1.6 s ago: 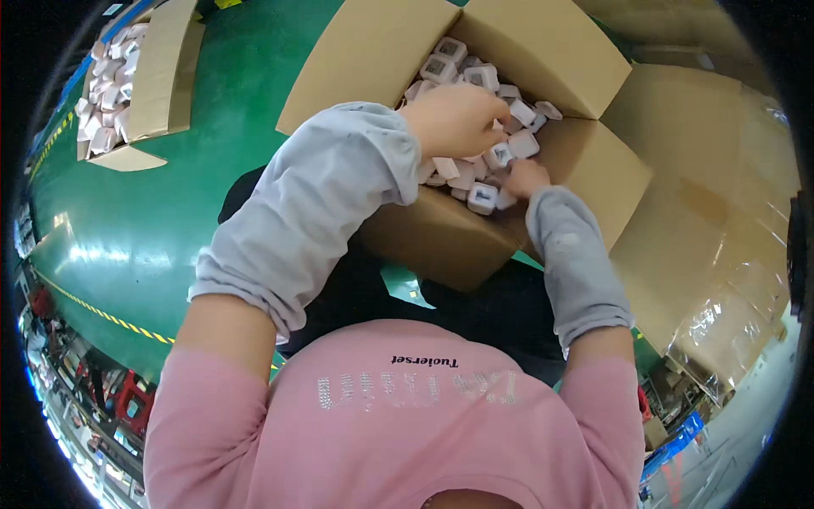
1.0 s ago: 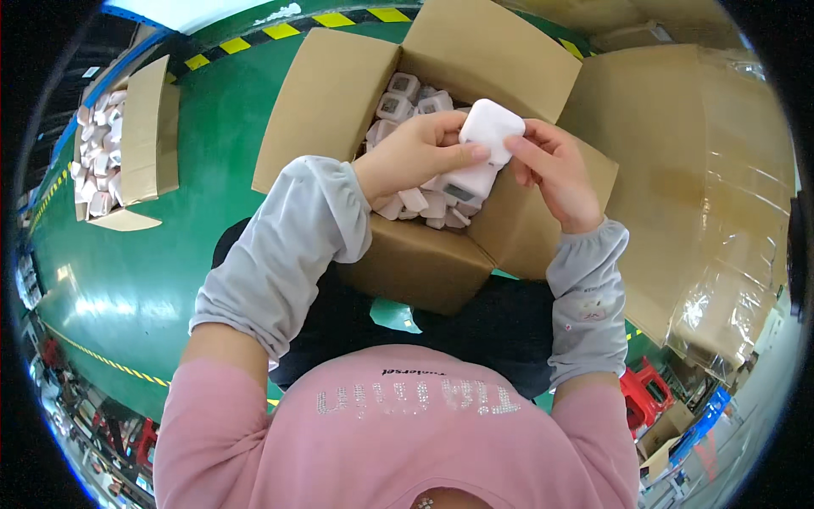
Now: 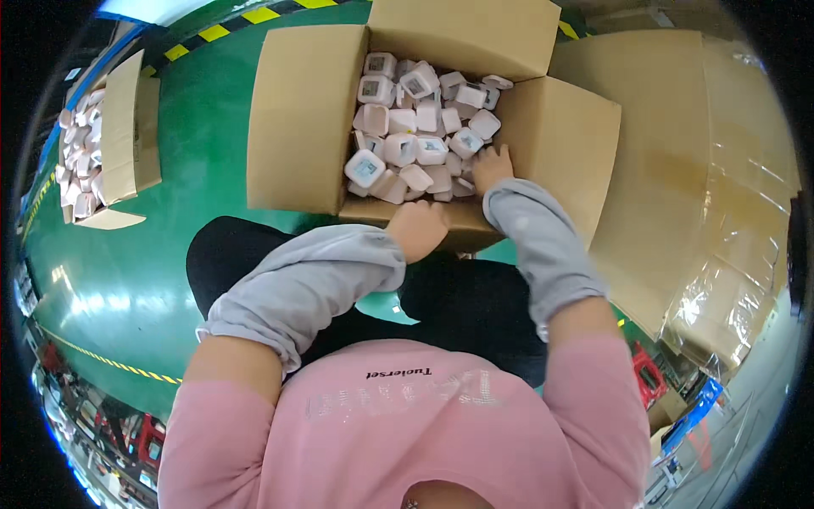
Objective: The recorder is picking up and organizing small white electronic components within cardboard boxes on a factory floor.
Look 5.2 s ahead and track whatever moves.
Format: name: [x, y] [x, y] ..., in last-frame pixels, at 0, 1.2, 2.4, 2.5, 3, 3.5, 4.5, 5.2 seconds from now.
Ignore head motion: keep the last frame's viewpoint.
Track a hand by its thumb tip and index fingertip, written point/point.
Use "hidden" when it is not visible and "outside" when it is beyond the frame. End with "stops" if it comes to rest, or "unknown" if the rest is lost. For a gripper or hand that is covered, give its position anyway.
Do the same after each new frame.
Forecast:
open cardboard box of cases: [432, 134] [415, 137] stops
white case with purple dot: hidden hidden [350, 59] [348, 62] [394, 82] [436, 104] hidden hidden
left hand: [425, 230]/[429, 222] [423, 200]/[407, 186] [308, 46]/[354, 43] [307, 49]/[355, 47] [357, 60]/[368, 59] [396, 67]/[422, 70] [350, 45]/[373, 54] [385, 48]/[407, 52]
right hand: [477, 165]/[477, 155] [481, 138]/[488, 142] [451, 145]/[463, 131] [439, 168]/[447, 149] [453, 194]/[459, 149] [510, 108]/[478, 97] [626, 125]/[630, 116] [442, 182]/[443, 164]

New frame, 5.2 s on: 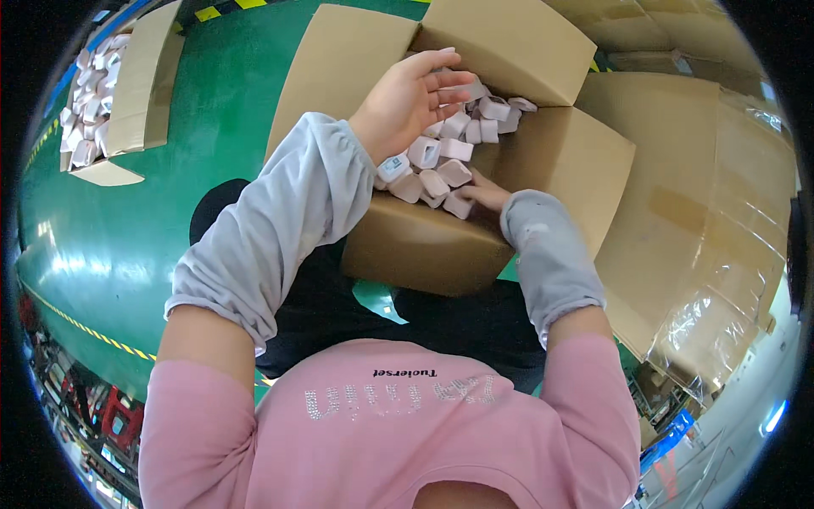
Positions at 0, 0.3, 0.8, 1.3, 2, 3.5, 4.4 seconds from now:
bunch of pale pink cases: hidden hidden [430, 174] [436, 154] [502, 144] [432, 122] [453, 131]
open case with dark label: hidden hidden hidden hidden hidden [500, 126] [589, 172]
left hand: [448, 52]/[463, 61] [434, 55]/[451, 62] [434, 51]/[453, 60] [435, 51]/[455, 62] [464, 81]/[480, 112] [412, 62]/[485, 91] [460, 68]/[513, 98]
right hand: [453, 192]/[454, 175] [433, 162]/[433, 161] [446, 153]/[438, 153] [448, 144]/[443, 137] [527, 151]/[551, 111] [764, 261]/[772, 272] [611, 125]/[591, 92]

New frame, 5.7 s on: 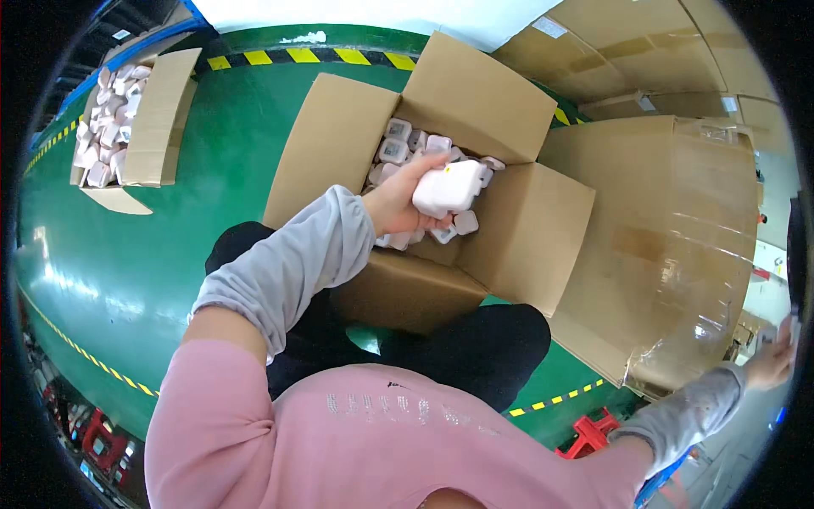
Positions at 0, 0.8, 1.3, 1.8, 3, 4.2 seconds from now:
small pale pink case: hidden [450, 188] [722, 225] hidden hidden hidden
left hand: [438, 152]/[462, 176] [446, 249]/[436, 227] [406, 229]/[391, 219] [416, 139]/[412, 131] [425, 111]/[431, 112] [457, 173]/[452, 176]

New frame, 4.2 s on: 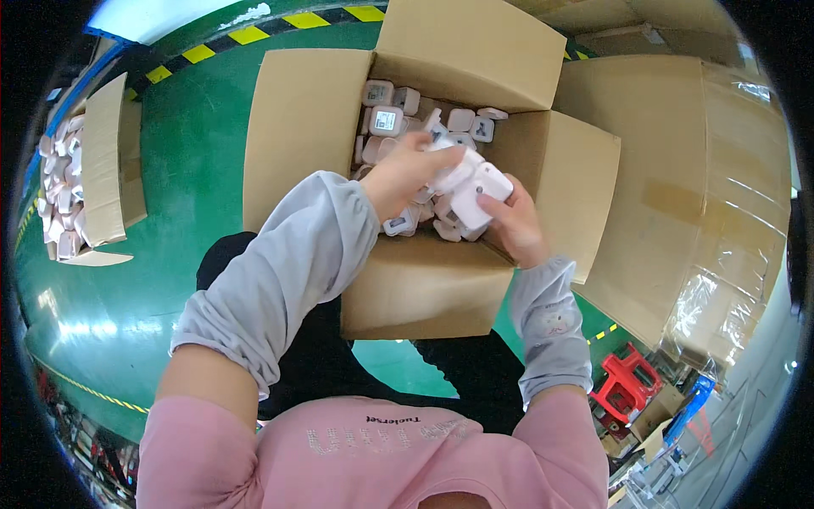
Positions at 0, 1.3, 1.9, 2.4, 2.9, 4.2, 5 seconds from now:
bunch of labelled cases: hidden hidden hidden hidden hidden [526, 161] [789, 294]
left hand: [462, 139]/[453, 140] [375, 71]/[381, 75] [342, 54]/[353, 62] [316, 57]/[328, 60] [275, 65]/[292, 62] [477, 171]/[478, 143] [302, 39]/[315, 37]
right hand: [482, 196]/[482, 181] [525, 132]/[498, 118] [431, 180]/[411, 165] [391, 226]/[372, 182] [390, 212]/[390, 151] [589, 182]/[560, 75] [789, 293]/[785, 287]

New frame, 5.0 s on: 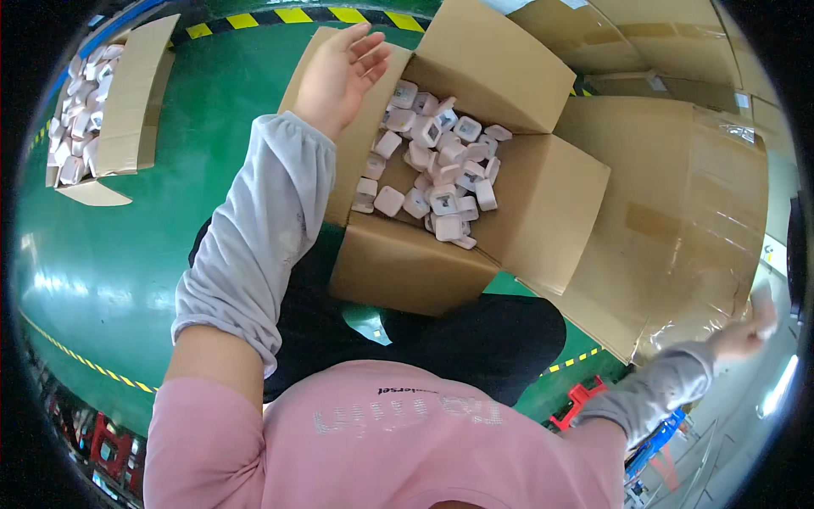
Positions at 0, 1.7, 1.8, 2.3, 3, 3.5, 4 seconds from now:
pink case with yellow dot: hidden [471, 148] [473, 145] [427, 90] [397, 76] stops
open case with blue label: hidden hidden hidden hidden [444, 172] [476, 204] hidden
left hand: [367, 28]/[373, 30] [432, 75]/[438, 73] [450, 98]/[454, 90] [437, 73]/[438, 57] [402, 54]/[403, 42] [396, 50]/[394, 39] [395, 53]/[390, 40]
right hand: [763, 311]/[759, 307] [459, 177]/[464, 130] [462, 177]/[468, 130] [405, 168]/[391, 139] [458, 168]/[445, 143] [465, 160]/[456, 159] [393, 189]/[395, 179]

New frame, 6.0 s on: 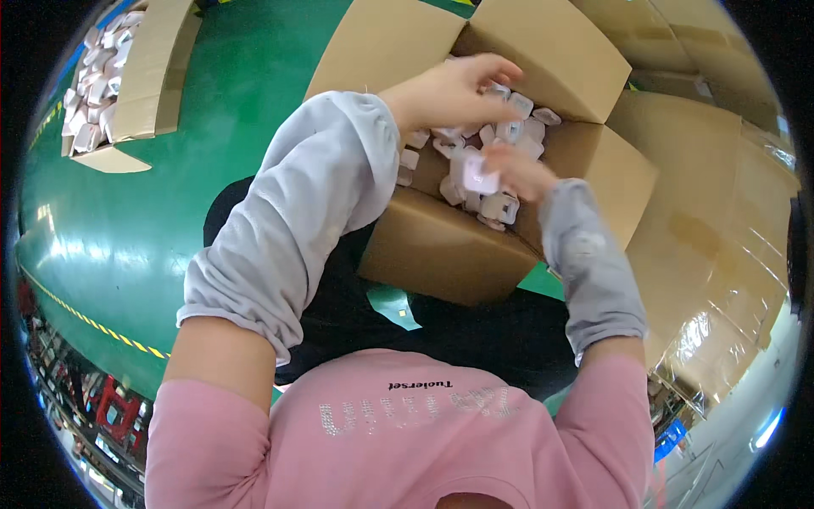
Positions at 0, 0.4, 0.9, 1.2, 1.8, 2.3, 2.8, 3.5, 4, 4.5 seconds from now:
white case with dark label: [478, 172] [477, 62] [482, 52] [488, 54] [483, 50] [497, 59] [527, 102] [545, 106] [783, 261] hidden
pair of open pink cases: hidden hidden hidden hidden [437, 151] [636, 171] [655, 174] hidden hidden hidden
left hand: [513, 105]/[511, 68] [503, 59]/[483, 53] [501, 20]/[498, 26] [502, 23]/[497, 27] [498, 17]/[496, 22] [509, 29]/[509, 38] [544, 58]/[551, 90] [529, 57]/[558, 78] [611, 123]/[607, 111] outside/[481, 4]
right hand: [474, 171]/[461, 165] [420, 154]/[425, 135] [424, 165]/[419, 138] [412, 156]/[419, 128] [439, 161]/[444, 149] [686, 209]/[671, 169] [717, 242]/[706, 178] unknown

